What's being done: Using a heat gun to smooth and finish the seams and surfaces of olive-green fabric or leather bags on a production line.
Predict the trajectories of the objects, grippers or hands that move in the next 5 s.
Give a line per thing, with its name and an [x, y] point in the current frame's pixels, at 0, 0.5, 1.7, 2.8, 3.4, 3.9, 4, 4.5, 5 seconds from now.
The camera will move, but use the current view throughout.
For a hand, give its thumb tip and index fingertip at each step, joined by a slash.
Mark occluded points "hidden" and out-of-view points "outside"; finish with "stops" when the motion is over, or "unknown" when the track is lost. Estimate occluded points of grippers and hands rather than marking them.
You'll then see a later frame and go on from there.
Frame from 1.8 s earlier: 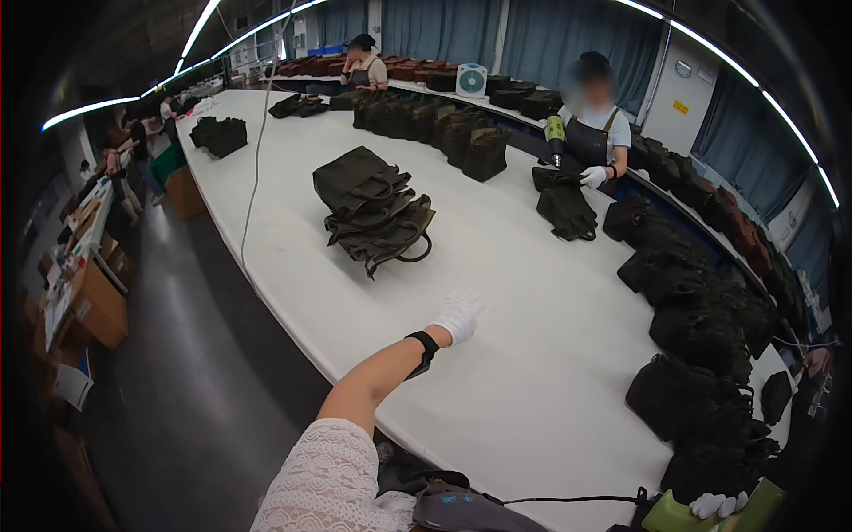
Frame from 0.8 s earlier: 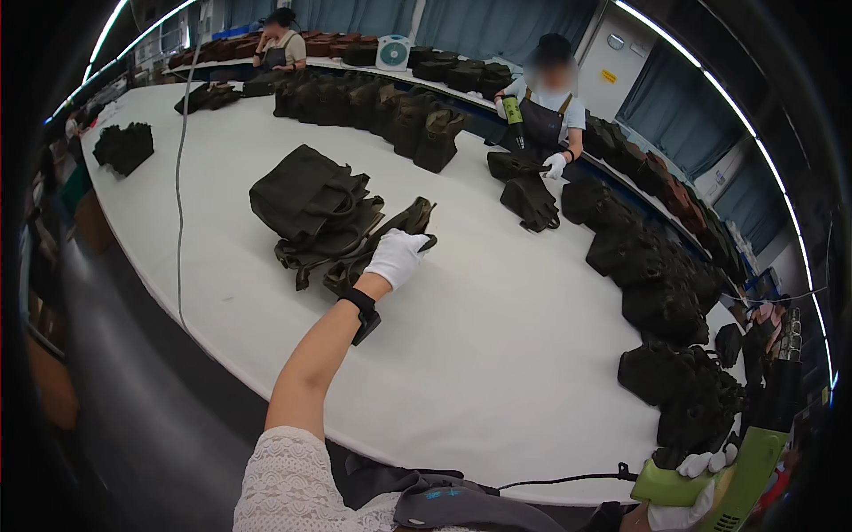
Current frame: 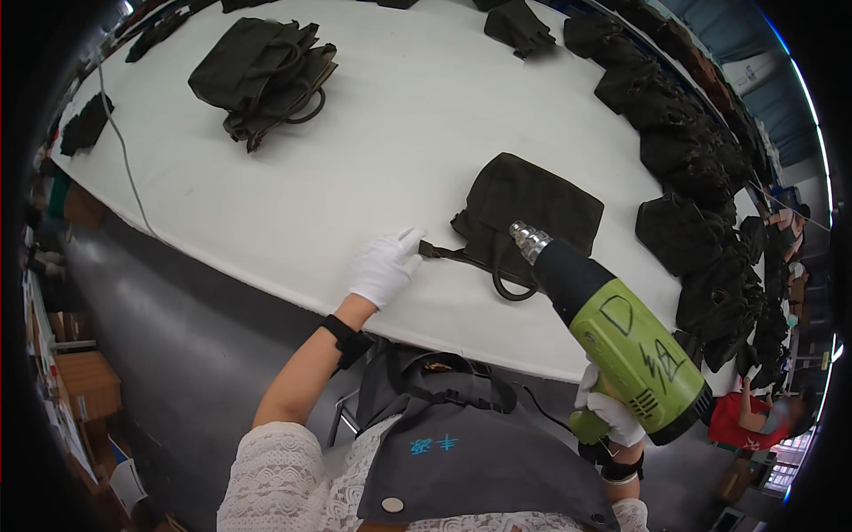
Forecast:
green and black heat gun: [616, 326] [532, 285] [522, 263] [522, 317] [548, 307] [541, 294] [549, 288] [561, 261] [560, 254]
left hand: [419, 260]/[420, 232] [360, 243]/[344, 222] [361, 238]/[345, 219] [367, 240]/[355, 227] [356, 238]/[338, 219] [348, 231]/[327, 216] stops
right hand: [591, 402]/[595, 360] [526, 352]/[525, 338] [521, 326]/[519, 317] [512, 373]/[514, 359] [529, 359]/[531, 355] [520, 347]/[523, 342] [523, 339]/[525, 335] [540, 318]/[541, 311] [540, 309]/[543, 296]

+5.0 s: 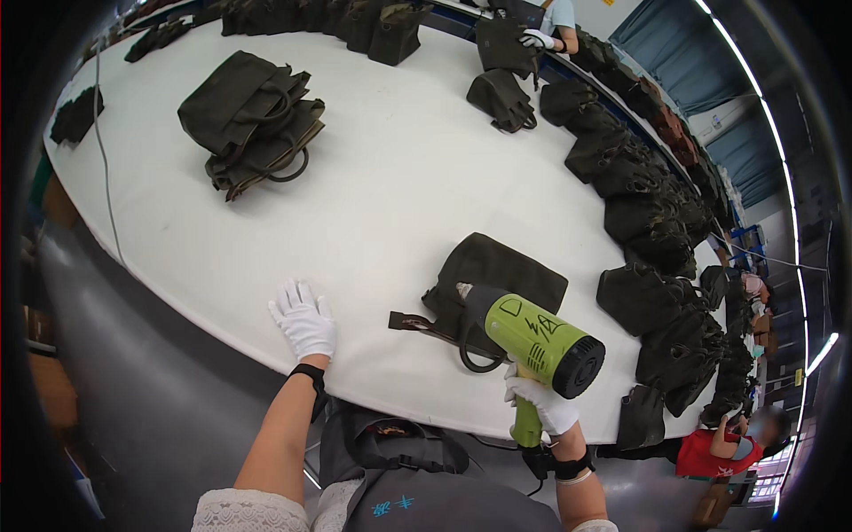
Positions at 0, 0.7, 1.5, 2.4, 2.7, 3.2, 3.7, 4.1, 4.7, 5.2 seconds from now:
green and black heat gun: [530, 332] [545, 311] [565, 285] [550, 376] [555, 394] [549, 392] [577, 371] [584, 398] [587, 409] [602, 389]
right hand: [510, 383]/[513, 371] [522, 366]/[521, 354] [537, 332]/[539, 329] [532, 417]/[534, 414] [533, 435]/[534, 428] [528, 435]/[529, 429] [550, 413]/[553, 411] [559, 437]/[562, 432] [563, 445]/[565, 443] [578, 425]/[580, 421]

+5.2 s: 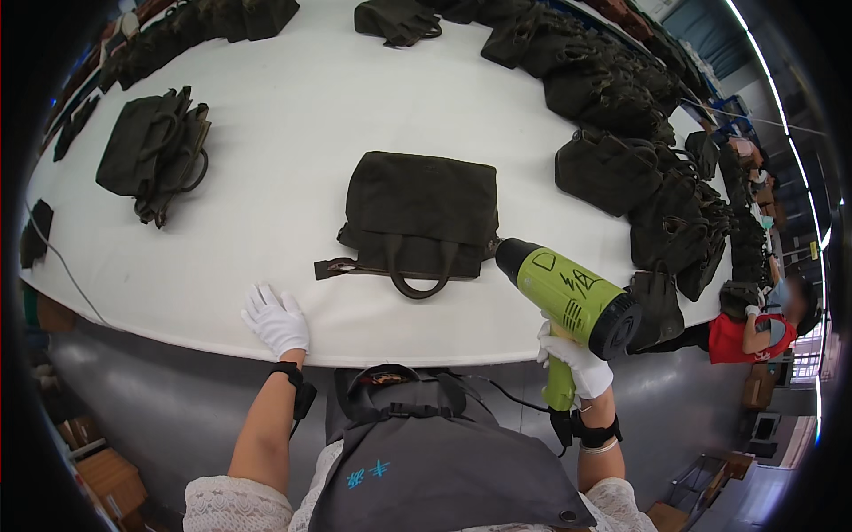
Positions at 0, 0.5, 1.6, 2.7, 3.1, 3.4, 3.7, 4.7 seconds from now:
green and black heat gun: [564, 291] [570, 302] [581, 219] [551, 204] [548, 221] [458, 203] [444, 190] [487, 283]
right hand: [544, 342]/[546, 337] [556, 348]/[556, 340] [567, 271]/[566, 268] [537, 261]/[537, 254] [538, 277]/[537, 250] [452, 269]/[446, 248] [439, 251]/[439, 247] [473, 350]/[473, 340]

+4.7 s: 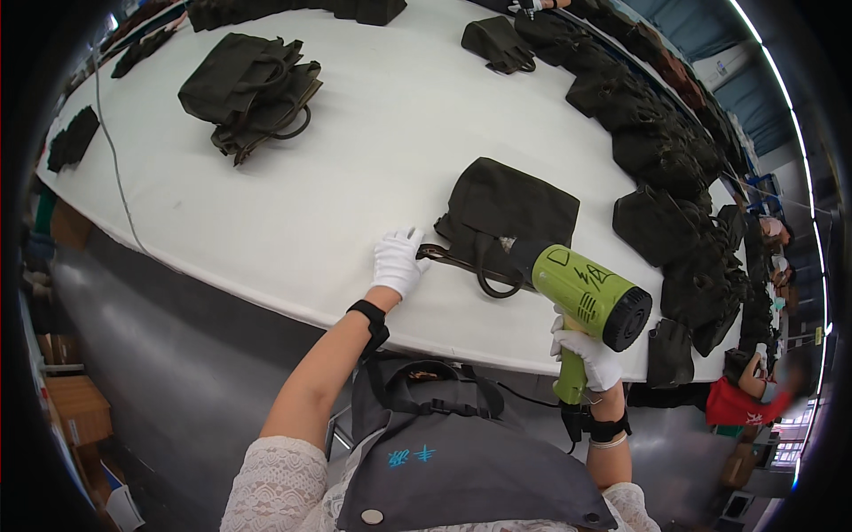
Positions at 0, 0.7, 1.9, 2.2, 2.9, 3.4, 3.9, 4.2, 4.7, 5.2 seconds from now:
green and black heat gun: [578, 286] [528, 280] [651, 309] [628, 321] [645, 317] [650, 299] [647, 286] [617, 285] [522, 305] [501, 319]
olive-green bag with handles: [509, 219] [509, 219] [509, 219] [495, 224] [491, 229] [485, 216] [474, 220] [479, 246] stops
left hand: [426, 251]/[417, 226] [391, 284]/[388, 268] [484, 313]/[485, 288] [480, 298]/[478, 290] [462, 290]/[459, 284] [416, 277]/[422, 256] [409, 288]/[407, 274] [440, 289]/[433, 291] [312, 280]/[294, 269] [314, 283]/[296, 272]
right hand: [557, 340]/[557, 332] [521, 335]/[521, 328] [629, 343]/[630, 322] [613, 360]/[610, 340] [637, 356]/[634, 346] [641, 345]/[638, 318] [627, 346]/[627, 313] [603, 345]/[606, 331] [536, 356]/[523, 338] [532, 366]/[516, 346]

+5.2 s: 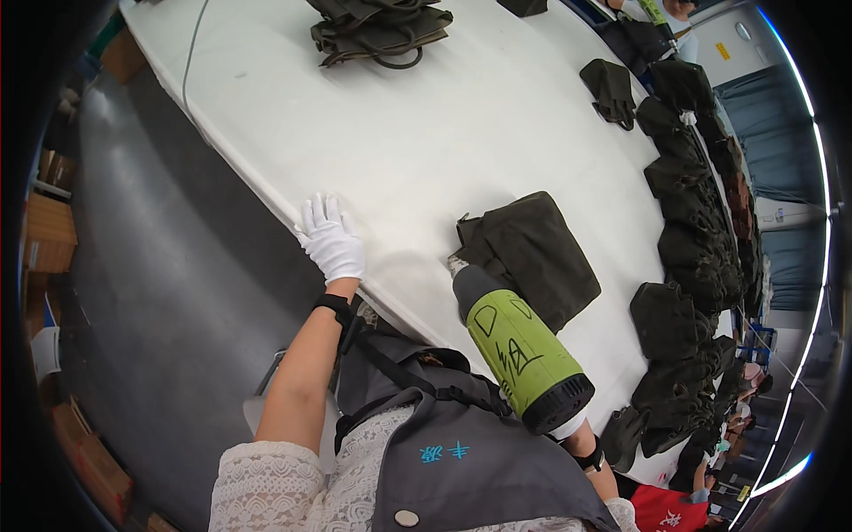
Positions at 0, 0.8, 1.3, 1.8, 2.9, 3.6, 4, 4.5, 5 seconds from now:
green and black heat gun: [514, 340] [596, 308] [619, 284] [582, 364] [557, 378] [612, 394] [603, 417] [574, 424] [632, 387]
right hand: [520, 396]/[516, 372] [561, 360]/[568, 345] [584, 329]/[587, 322] [559, 416]/[567, 394] [540, 423]/[544, 405] [577, 436]/[589, 419] [576, 456]/[588, 436] [554, 459]/[565, 443] [604, 422]/[611, 411]

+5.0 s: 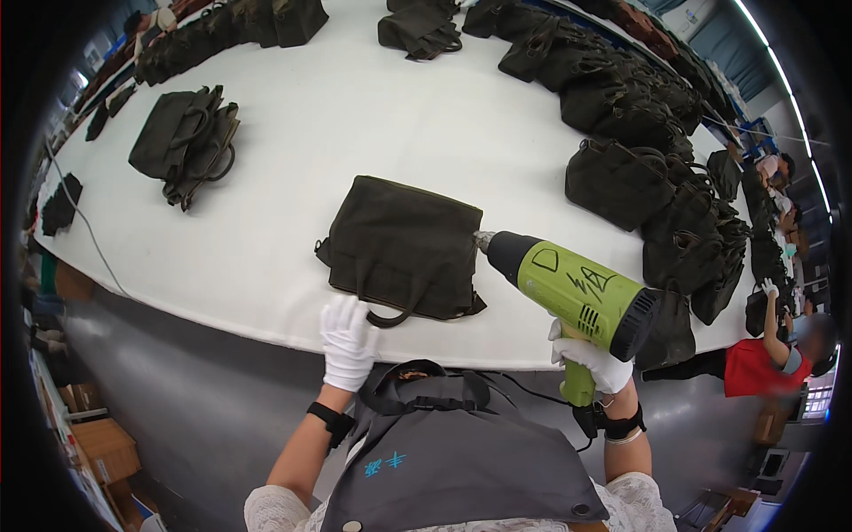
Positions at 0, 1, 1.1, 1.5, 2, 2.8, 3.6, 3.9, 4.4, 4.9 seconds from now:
green and black heat gun: [570, 286] [614, 266] [647, 258] [690, 268] [721, 321] [553, 318] [663, 268] [737, 279] [778, 412] [717, 482]
left hand: [373, 332]/[363, 304] [435, 297]/[439, 265] [467, 263]/[469, 227] [484, 271]/[496, 240] [456, 198]/[440, 199] [295, 243]/[283, 233] [319, 295]/[306, 281] [189, 284]/[183, 273] [160, 252]/[161, 253] [377, 219]/[384, 211]
right hand: [559, 346]/[561, 329] [602, 326]/[595, 294] [627, 323]/[618, 283] [668, 335]/[662, 290] [683, 392]/[691, 340] [531, 376]/[538, 352] [645, 345]/[635, 292] [714, 357]/[714, 302] [681, 498]/[748, 382] [647, 522]/[686, 463]

